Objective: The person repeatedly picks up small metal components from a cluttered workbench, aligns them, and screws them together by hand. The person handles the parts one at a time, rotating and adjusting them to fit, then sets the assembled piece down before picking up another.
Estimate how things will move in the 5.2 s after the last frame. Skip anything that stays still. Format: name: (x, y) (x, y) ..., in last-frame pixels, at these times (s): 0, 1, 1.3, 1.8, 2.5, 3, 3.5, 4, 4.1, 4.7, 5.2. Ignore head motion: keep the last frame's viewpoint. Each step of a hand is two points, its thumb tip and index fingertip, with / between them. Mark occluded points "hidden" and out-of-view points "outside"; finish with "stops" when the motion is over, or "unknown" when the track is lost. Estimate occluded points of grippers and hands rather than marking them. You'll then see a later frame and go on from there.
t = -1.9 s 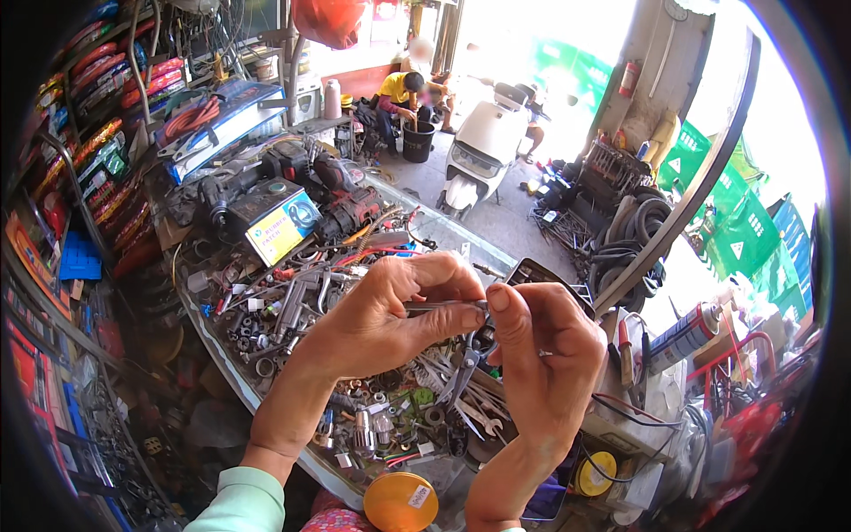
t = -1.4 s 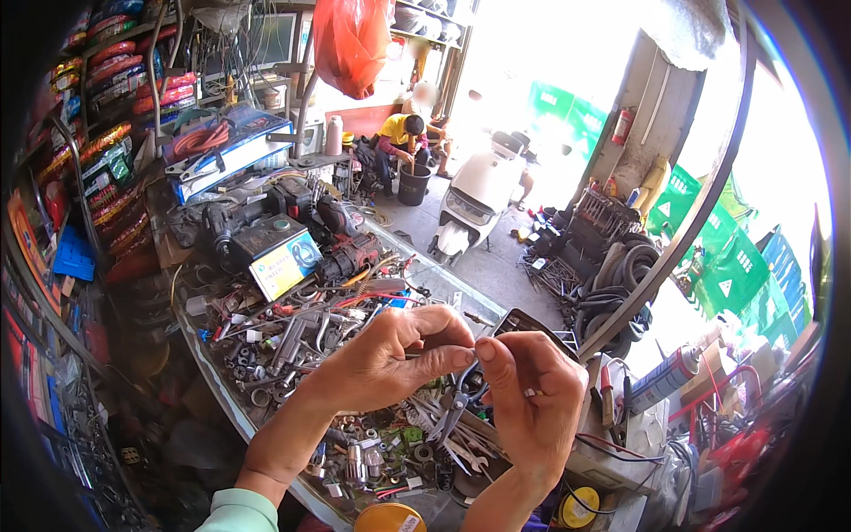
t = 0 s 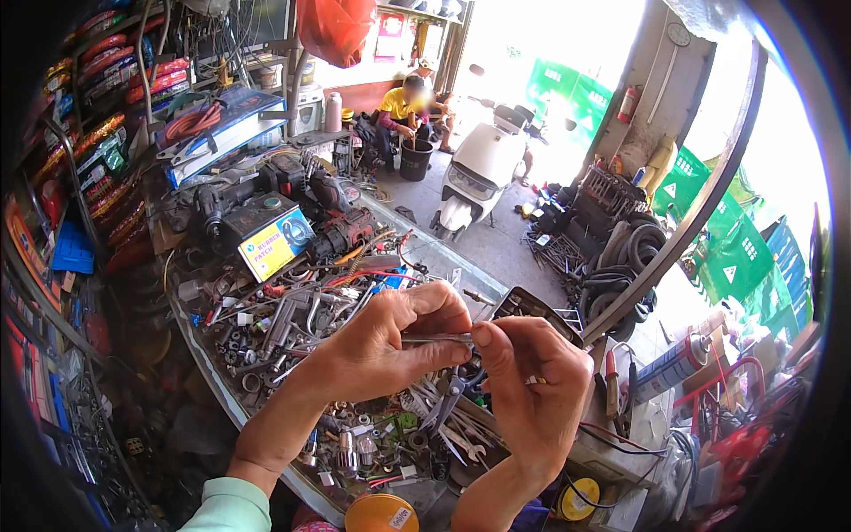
right hand: (481, 333)/(493, 334) (482, 330)/(496, 333) (480, 332)/(494, 335) (483, 331)/(496, 334) (482, 334)/(495, 326) (476, 344)/(495, 328) (476, 346)/(499, 321) (479, 349)/(493, 337) (480, 351)/(493, 335) (481, 340)/(498, 339) (482, 344)/(503, 335)

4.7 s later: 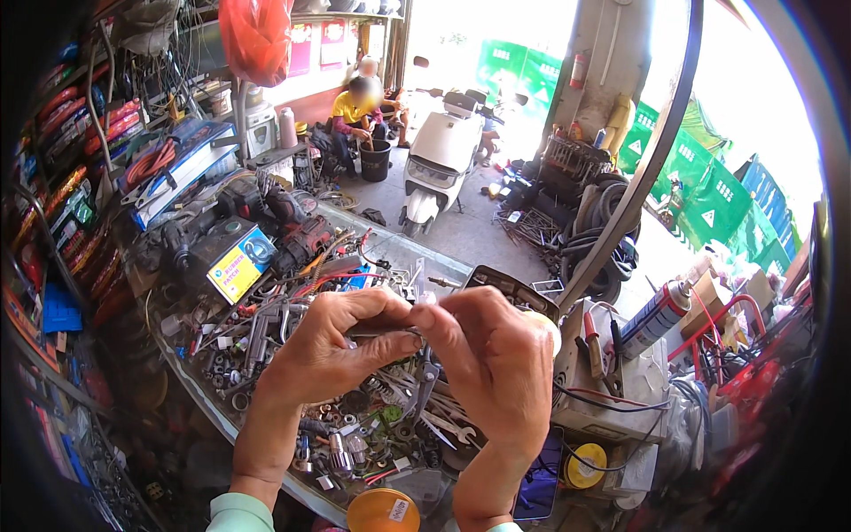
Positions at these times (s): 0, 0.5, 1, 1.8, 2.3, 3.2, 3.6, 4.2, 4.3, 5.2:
right hand: (428, 321)/(449, 318) (430, 325)/(453, 313) (433, 326)/(450, 327) (435, 338)/(447, 328) (431, 331)/(452, 339) (428, 342)/(441, 316) (428, 340)/(442, 324) (431, 334)/(445, 329) (431, 332)/(447, 327) (425, 342)/(435, 317)

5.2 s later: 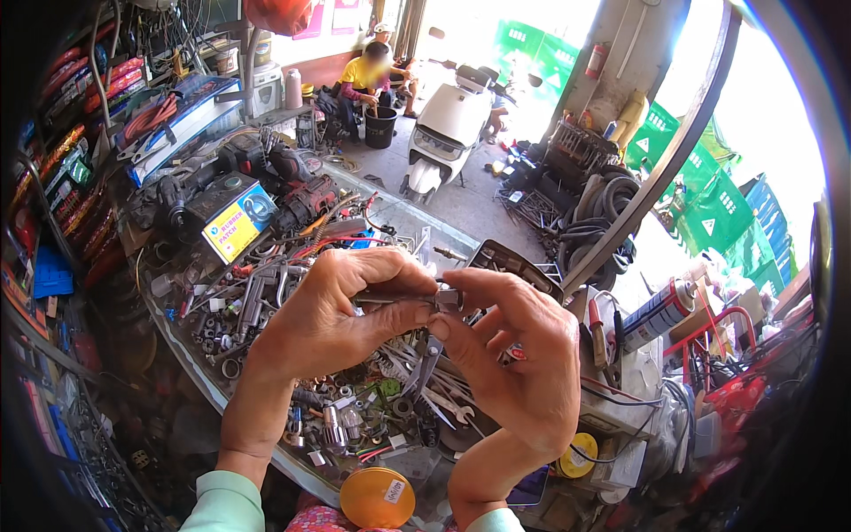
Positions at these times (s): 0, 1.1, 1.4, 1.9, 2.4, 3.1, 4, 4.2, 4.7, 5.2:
long steel bolt: (395, 298) (390, 300) (401, 275) (422, 279) (431, 284) (446, 283) (452, 284) (451, 288) (447, 293) (446, 294)
silver hex nut: (448, 301) (442, 300) (405, 236) (415, 242) (394, 263) (405, 261) (406, 262) (402, 269) (395, 276) (393, 276)
left hand: (439, 320)/(431, 293) (434, 313)/(430, 292) (405, 274)/(410, 247) (416, 256)/(422, 199) (398, 240)/(394, 243) (413, 243)/(418, 236) (417, 240)/(422, 241) (414, 250)/(420, 248) (406, 258)/(415, 266) (410, 245)/(418, 262)
right hand: (446, 315)/(458, 289) (452, 290)/(474, 315) (405, 309)/(419, 281) (423, 314)/(431, 313) (447, 305)/(455, 294) (456, 297)/(463, 287) (460, 296)/(467, 286) (458, 297)/(468, 286) (455, 305)/(463, 296) (456, 304)/(462, 295)

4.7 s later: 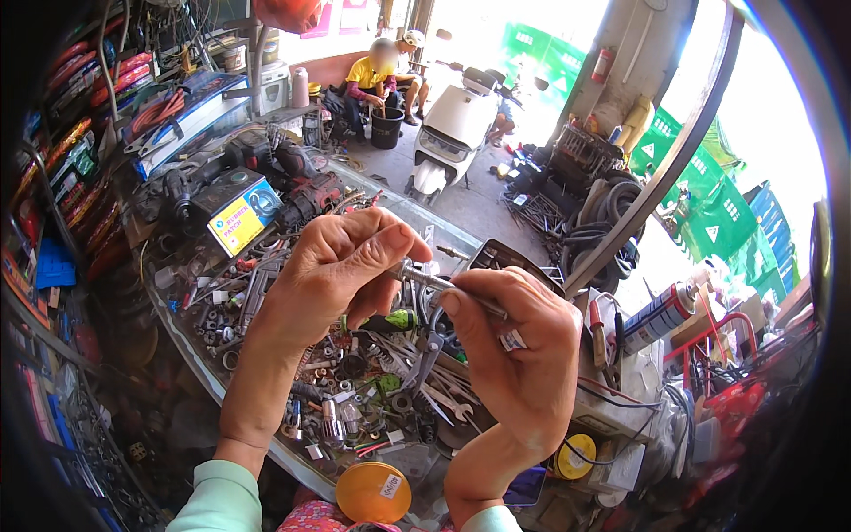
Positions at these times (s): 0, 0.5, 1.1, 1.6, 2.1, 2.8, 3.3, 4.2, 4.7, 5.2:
long steel bolt: (447, 286) (446, 286) (451, 286) (451, 289) (450, 291) (449, 291) (451, 287) (432, 284) (426, 276) (429, 269)
left hand: (408, 250)/(416, 259) (411, 238)/(419, 255) (410, 250)/(419, 252) (413, 252)/(422, 253) (420, 259)/(423, 255) (421, 261)/(423, 273) (400, 233)/(408, 248) (411, 266)/(410, 260) (402, 257)/(406, 249) (384, 245)/(394, 237)
right hand: (455, 298)/(463, 289) (455, 297)/(462, 288) (460, 298)/(470, 289) (460, 302)/(470, 293) (462, 301)/(471, 295) (464, 302)/(473, 296) (468, 301)/(479, 290) (453, 294)/(473, 315) (450, 286)/(468, 283) (450, 284)/(482, 312)

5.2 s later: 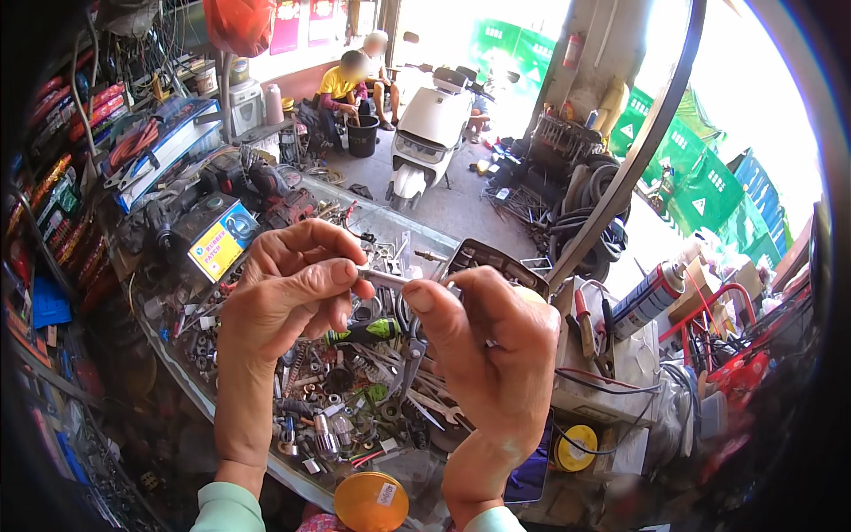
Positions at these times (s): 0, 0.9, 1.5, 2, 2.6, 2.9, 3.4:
long steel bolt: (390, 279) (393, 266) (373, 277) (360, 274) (344, 269) (336, 276) (313, 284)
left hand: (343, 259)/(354, 250) (330, 243)/(349, 236) (320, 243)/(336, 247) (309, 234)/(326, 246) (275, 222)/(295, 236) (268, 222)/(289, 236) (249, 244)/(265, 239)
right hand: (409, 292)/(448, 317) (402, 294)/(439, 254) (405, 294)/(432, 302) (405, 298)/(430, 278) (378, 296)/(417, 276) (368, 317)/(395, 286) (357, 326)/(387, 278)

